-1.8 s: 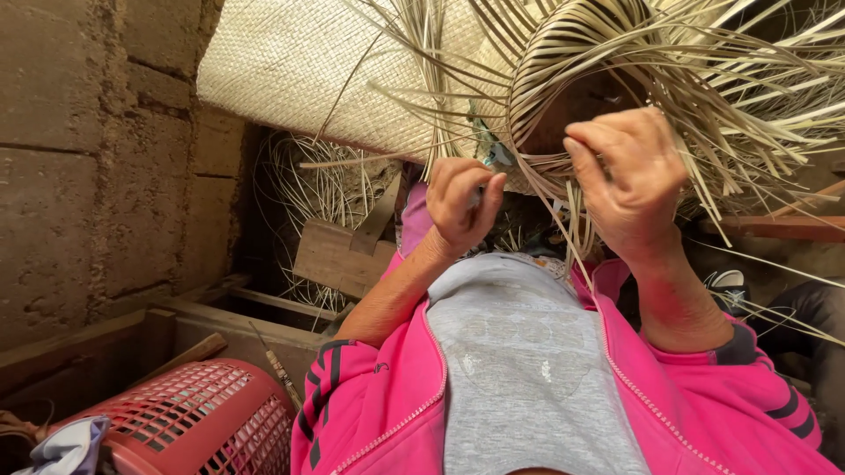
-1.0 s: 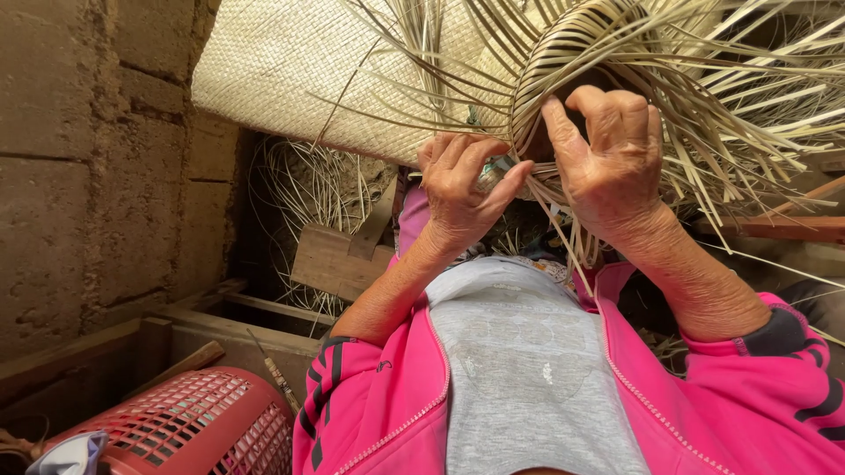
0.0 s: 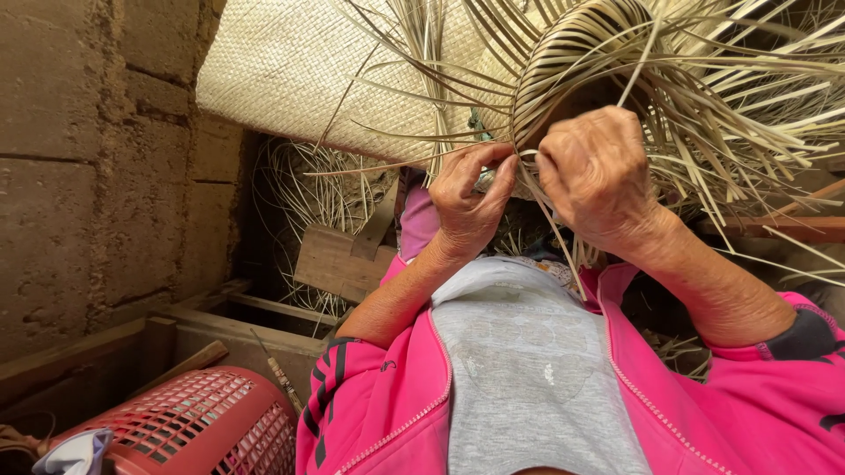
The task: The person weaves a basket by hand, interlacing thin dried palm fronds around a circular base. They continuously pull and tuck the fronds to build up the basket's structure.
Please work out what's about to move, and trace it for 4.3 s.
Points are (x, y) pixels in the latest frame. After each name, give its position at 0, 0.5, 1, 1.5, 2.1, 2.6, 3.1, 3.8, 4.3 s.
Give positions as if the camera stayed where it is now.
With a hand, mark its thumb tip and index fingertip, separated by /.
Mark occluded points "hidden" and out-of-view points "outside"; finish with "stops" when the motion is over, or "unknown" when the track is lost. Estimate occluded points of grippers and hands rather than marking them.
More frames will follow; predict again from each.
partly woven palm basket: (591, 82) (594, 52) (587, 77) (584, 77) (585, 88) (583, 84) (584, 87) (584, 86) (584, 79)
left hand: (519, 155)/(510, 145) (514, 151)/(507, 142) (502, 150)/(496, 146) (500, 148)/(499, 142) (505, 143)/(498, 146) (490, 144)/(498, 143) (508, 151)/(500, 148) (500, 150)/(494, 156) (492, 149)/(491, 150)
right hand: (540, 144)/(538, 150) (560, 125)/(527, 76) (506, 146)/(511, 145) (497, 155)/(503, 150) (487, 211)/(489, 217) (503, 159)/(495, 156) (535, 172)/(544, 174) (525, 176)/(494, 165) (486, 144)/(487, 130)

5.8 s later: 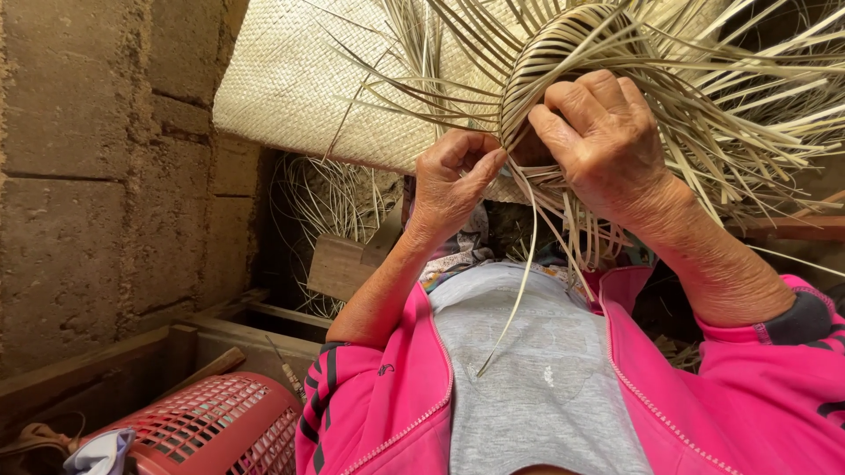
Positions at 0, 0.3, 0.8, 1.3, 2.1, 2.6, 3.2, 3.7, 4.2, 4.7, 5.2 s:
left hand: (502, 153)/(497, 154) (504, 154)/(496, 152) (503, 147)/(495, 152) (497, 148)/(490, 150) (496, 128)/(494, 138) (482, 145)/(483, 147) (483, 149)/(489, 146) (483, 145)/(488, 145) (491, 143)/(487, 154) stops
right hand: (544, 108)/(538, 109) (538, 124)/(549, 131) (497, 137)/(469, 135) (492, 148)/(489, 138) (480, 218)/(486, 227) (528, 168)/(505, 164) (471, 119)/(484, 123) (499, 137)/(491, 132) (497, 148)/(511, 144) (538, 116)/(529, 113) (541, 124)/(532, 105)

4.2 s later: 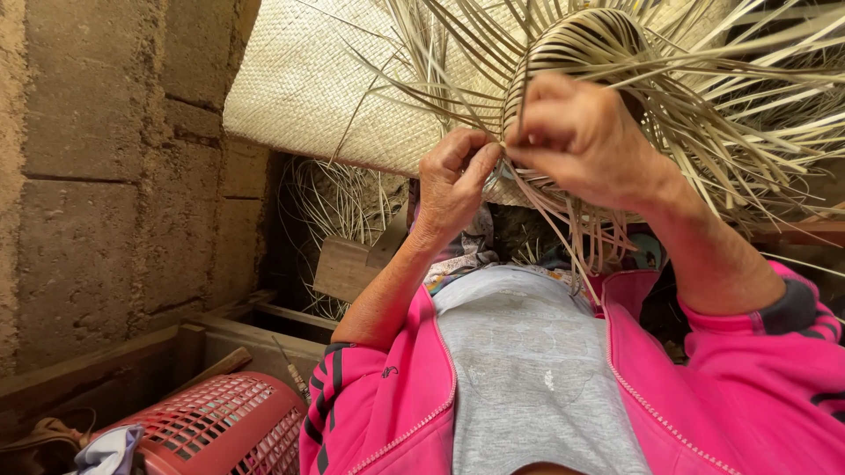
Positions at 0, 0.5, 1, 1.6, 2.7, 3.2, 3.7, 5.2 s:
left hand: (497, 146)/(494, 157) (500, 142)/(493, 155) (501, 144)/(495, 155) (505, 144)/(495, 149) (488, 140)/(483, 156) (489, 143)/(482, 160) (480, 157)/(480, 160) (493, 170)/(476, 185)
right hand: (503, 151)/(517, 147) (544, 119)/(535, 116) (547, 127)/(539, 108) (514, 143)/(491, 121) (476, 139)/(482, 134) (480, 150)/(472, 137) (483, 129)/(480, 129) (478, 127)/(476, 131)

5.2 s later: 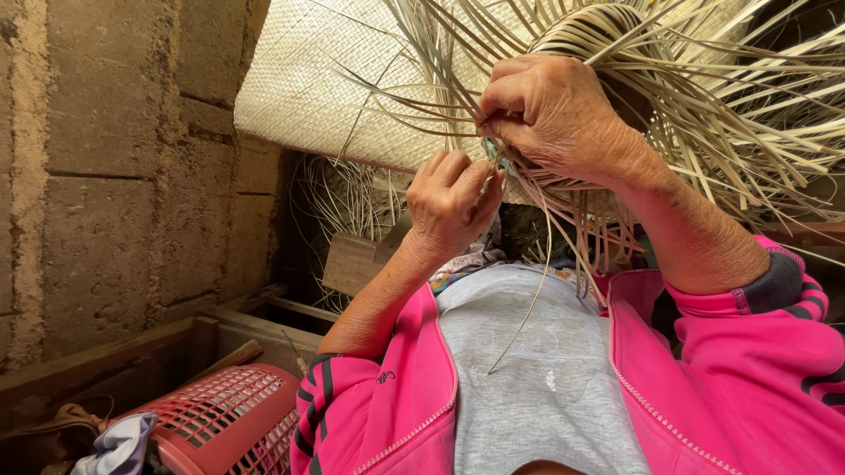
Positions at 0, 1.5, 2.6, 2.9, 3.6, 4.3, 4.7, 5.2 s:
partly woven palm basket: (602, 74) (590, 77) (587, 84) (584, 89) (586, 76) stops
single thin palm strip: (367, 103) (367, 103) (367, 103) (367, 103) (381, 89) (443, 179) (529, 161) (510, 136)
left hand: (500, 167)/(482, 182) (488, 154)/(491, 159) (500, 137)/(502, 152) (509, 143)/(504, 157) (374, 89)/(359, 79) (401, 178)/(419, 179) (472, 171)/(483, 175) (363, 166)/(376, 171)
right hand: (485, 123)/(483, 127) (487, 155)/(499, 153) (534, 185)/(543, 194) (522, 208)/(502, 200) (550, 224)/(548, 204) (505, 220)/(490, 179) (504, 176)/(515, 178) (665, 84)/(680, 115)

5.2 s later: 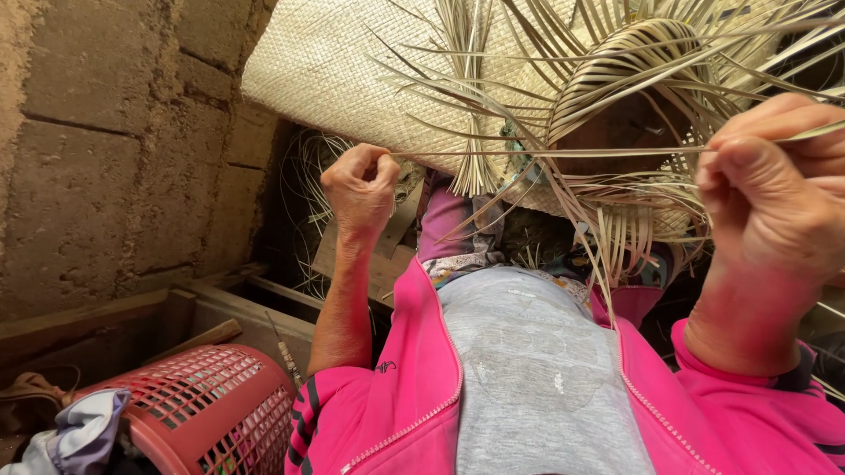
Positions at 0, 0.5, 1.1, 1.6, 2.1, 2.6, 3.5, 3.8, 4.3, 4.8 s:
single thin palm strip: (568, 153) (636, 140) (544, 240) (604, 182) (565, 205) (777, 132) (577, 146) (547, 161) (552, 196) (623, 260)
left hand: (381, 158)/(394, 165) (358, 154)/(358, 137) (512, 231)/(525, 226) (329, 155)/(334, 157) (523, 212)/(515, 221) (482, 161)/(483, 175) (524, 157)/(526, 152) (524, 161)/(532, 152) (528, 160)/(527, 159) (528, 160)/(528, 160)
right hand: (723, 121)/(728, 153) (786, 160)/(722, 174) (556, 258)/(559, 262) (782, 235)/(756, 229) (597, 218)/(576, 191) (794, 197)/(776, 199) (550, 142)/(541, 131) (533, 155)/(521, 149) (539, 189)/(530, 186) (506, 222)/(494, 198)

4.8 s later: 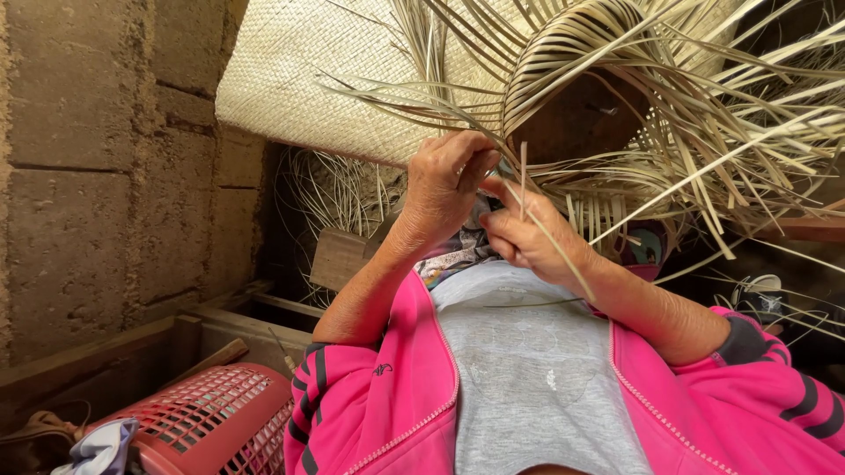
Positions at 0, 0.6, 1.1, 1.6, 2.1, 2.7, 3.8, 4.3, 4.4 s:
single thin palm strip: (594, 241) (671, 213) (676, 194) (636, 216) (598, 244) (587, 251) (650, 193) (655, 176) (658, 162)
left hand: (496, 151)/(496, 150) (491, 151)/(491, 156) (494, 159)/(490, 160) (486, 154)/(493, 149) (488, 157)/(495, 156) (494, 168)/(497, 163) (504, 198)/(512, 191) (480, 198)/(480, 177) (487, 197)/(489, 179)
right hand: (483, 215)/(468, 192) (560, 217)/(565, 229) (549, 220)/(542, 219) (531, 206)/(507, 197) (495, 188)/(480, 194) (470, 224)/(473, 243) (522, 179)/(521, 216) (521, 200)/(525, 194) (517, 185)/(525, 183)

